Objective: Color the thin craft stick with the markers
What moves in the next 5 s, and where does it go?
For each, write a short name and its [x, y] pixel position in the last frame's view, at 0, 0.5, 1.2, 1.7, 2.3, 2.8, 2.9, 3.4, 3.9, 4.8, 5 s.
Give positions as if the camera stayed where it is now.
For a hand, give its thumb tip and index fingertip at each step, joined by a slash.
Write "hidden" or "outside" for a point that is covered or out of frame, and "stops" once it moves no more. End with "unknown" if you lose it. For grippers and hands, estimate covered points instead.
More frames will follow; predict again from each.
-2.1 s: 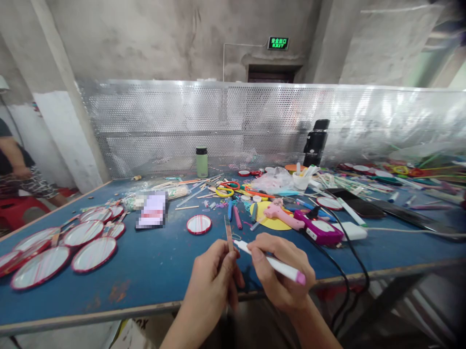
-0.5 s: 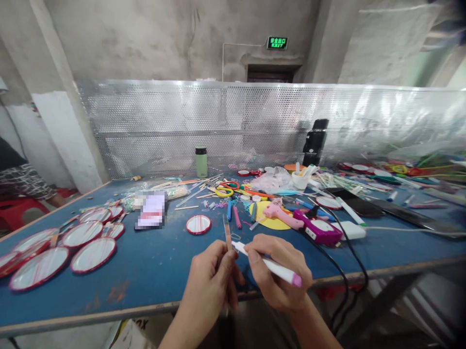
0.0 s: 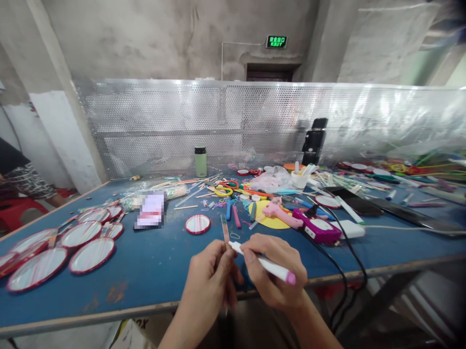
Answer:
white marker with pink end: [262, 261] [268, 260] [270, 260] [268, 260] [269, 260] [270, 261] [266, 263] [267, 261] [266, 263] [272, 240] [271, 231]
left hand: [240, 246]/[237, 264] [239, 247]/[237, 262] [237, 247]/[237, 263] [238, 246]/[238, 263] [241, 248]/[238, 260] [241, 248]/[239, 263] [240, 248]/[238, 263] [239, 250]/[238, 265] [239, 249]/[238, 265] [240, 248]/[238, 253] [234, 242]/[237, 251]
right hand: [251, 250]/[245, 260] [256, 248]/[249, 258] [257, 248]/[252, 258] [256, 248]/[251, 258] [257, 247]/[251, 258] [257, 248]/[250, 258] [255, 250]/[248, 259] [255, 250]/[250, 260] [254, 252]/[247, 261] [258, 235]/[254, 227] [256, 227]/[252, 220]

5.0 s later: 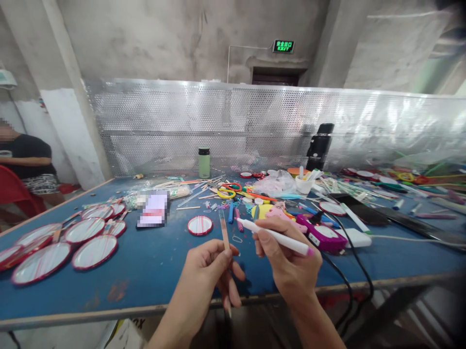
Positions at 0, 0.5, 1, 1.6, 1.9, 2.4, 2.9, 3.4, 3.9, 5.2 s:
white marker with pink end: [275, 237] [273, 251] [270, 254] stops
left hand: [237, 246]/[239, 255] [242, 252]/[242, 263] [244, 253]/[241, 267] [245, 253]/[241, 268] [246, 252]/[241, 267] [245, 251]/[241, 267] [246, 252]/[241, 266] stops
right hand: [260, 232]/[257, 225] [259, 242]/[253, 243] [254, 244]/[250, 251] [252, 242]/[247, 249] [254, 243]/[247, 251] [251, 242]/[247, 250] [253, 242]/[246, 248] [253, 242]/[246, 248] [254, 244]/[249, 254] [255, 244]/[250, 250]

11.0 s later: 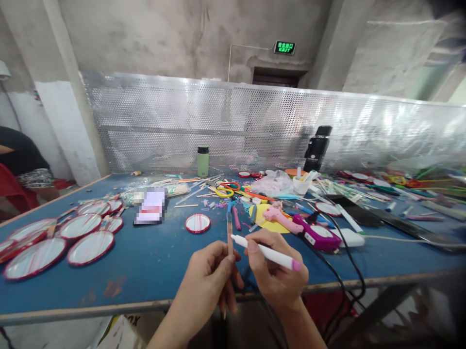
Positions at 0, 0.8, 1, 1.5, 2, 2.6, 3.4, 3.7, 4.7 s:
right hand: [252, 240]/[246, 246] [251, 241]/[244, 247] [254, 240]/[247, 246] [255, 239]/[249, 246] [256, 244]/[250, 252] [254, 245]/[248, 255] [253, 246]/[246, 256] [253, 243]/[246, 251] [254, 240]/[249, 247]

